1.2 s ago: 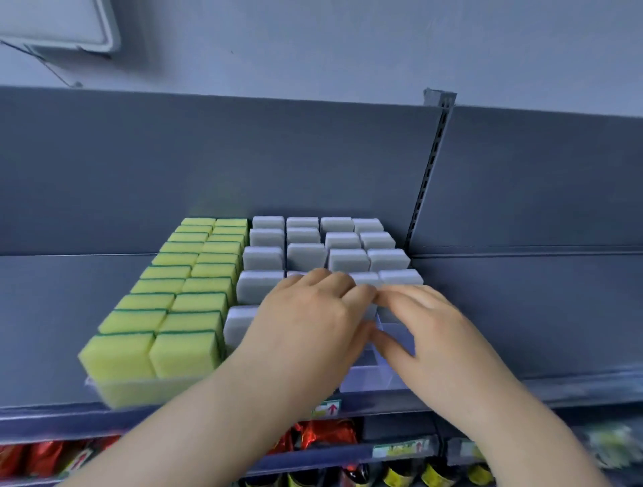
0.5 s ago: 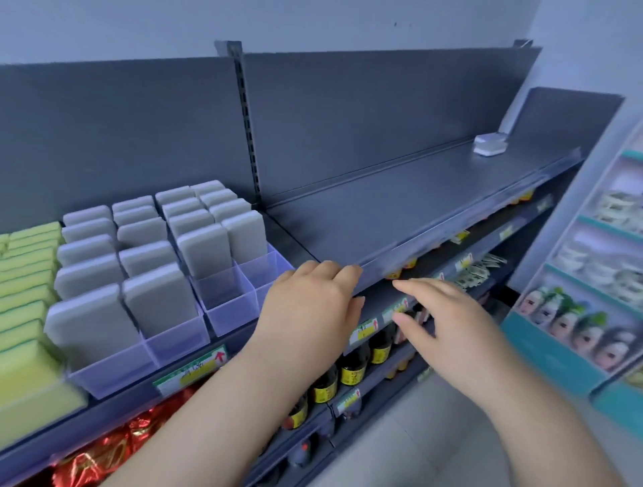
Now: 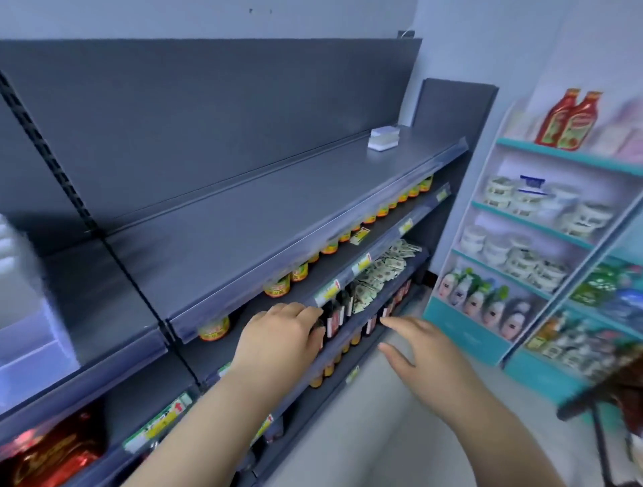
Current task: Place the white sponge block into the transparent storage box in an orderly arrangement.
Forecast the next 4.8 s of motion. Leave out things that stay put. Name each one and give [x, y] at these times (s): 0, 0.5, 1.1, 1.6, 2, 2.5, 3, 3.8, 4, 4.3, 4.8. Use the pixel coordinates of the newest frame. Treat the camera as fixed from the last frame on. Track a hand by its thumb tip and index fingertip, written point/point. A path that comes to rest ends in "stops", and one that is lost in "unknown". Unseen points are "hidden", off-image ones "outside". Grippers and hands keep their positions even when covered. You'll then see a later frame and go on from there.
white-gray sponge block: [383, 143] [383, 143] [383, 143] [383, 143] [382, 145] [379, 146] [385, 141] [397, 131] [399, 123] [403, 138] [439, 246]
white-gray sponge block: [385, 132] [385, 132] [385, 132] [385, 132] [384, 132] [386, 130] [400, 127] [407, 122] [403, 121] [399, 130] [407, 215]
left hand: [317, 330]/[312, 325] [413, 248]/[408, 243] [414, 147]/[411, 140] [397, 136]/[390, 125] [390, 138]/[379, 146] [387, 136]/[364, 131] [391, 137]/[372, 124] [404, 127]/[400, 115] [411, 116]/[399, 108] [415, 131]/[398, 122] [451, 232]/[435, 229]
right hand: [380, 341]/[377, 311] [466, 254]/[458, 240] [448, 164]/[444, 159] [424, 123]/[417, 120] [395, 130]/[385, 123] [400, 126]/[390, 119] [408, 128]/[402, 121] [410, 125]/[409, 107] [409, 123]/[407, 109] [408, 134]/[407, 115] [429, 216]/[415, 195]

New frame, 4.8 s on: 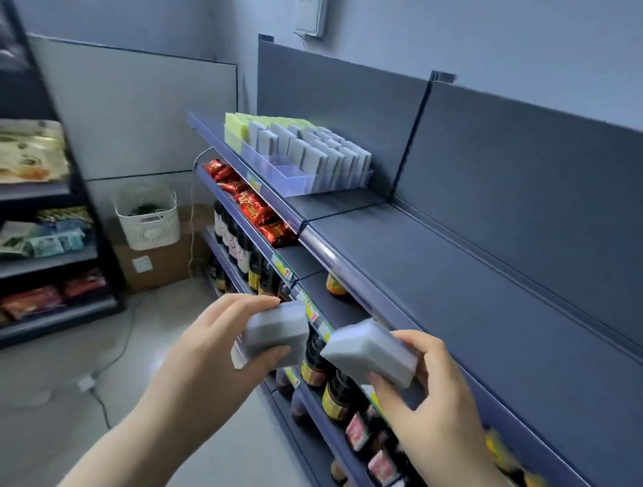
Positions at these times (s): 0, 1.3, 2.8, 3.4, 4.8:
white-gray sponge block: [274, 333] [252, 116] [288, 119] [283, 139] [286, 171]
white-gray sponge block: [370, 353] [283, 128] [290, 151] [292, 165] [290, 164]
left hand: [288, 350]/[282, 307] [232, 100]/[241, 84] [269, 97]/[280, 89] [266, 113]/[283, 112] [270, 151]/[280, 148]
right hand: [363, 384]/[384, 338] [279, 130]/[289, 109] [288, 151]/[295, 133] [289, 165]/[297, 148] [287, 165]/[295, 147]

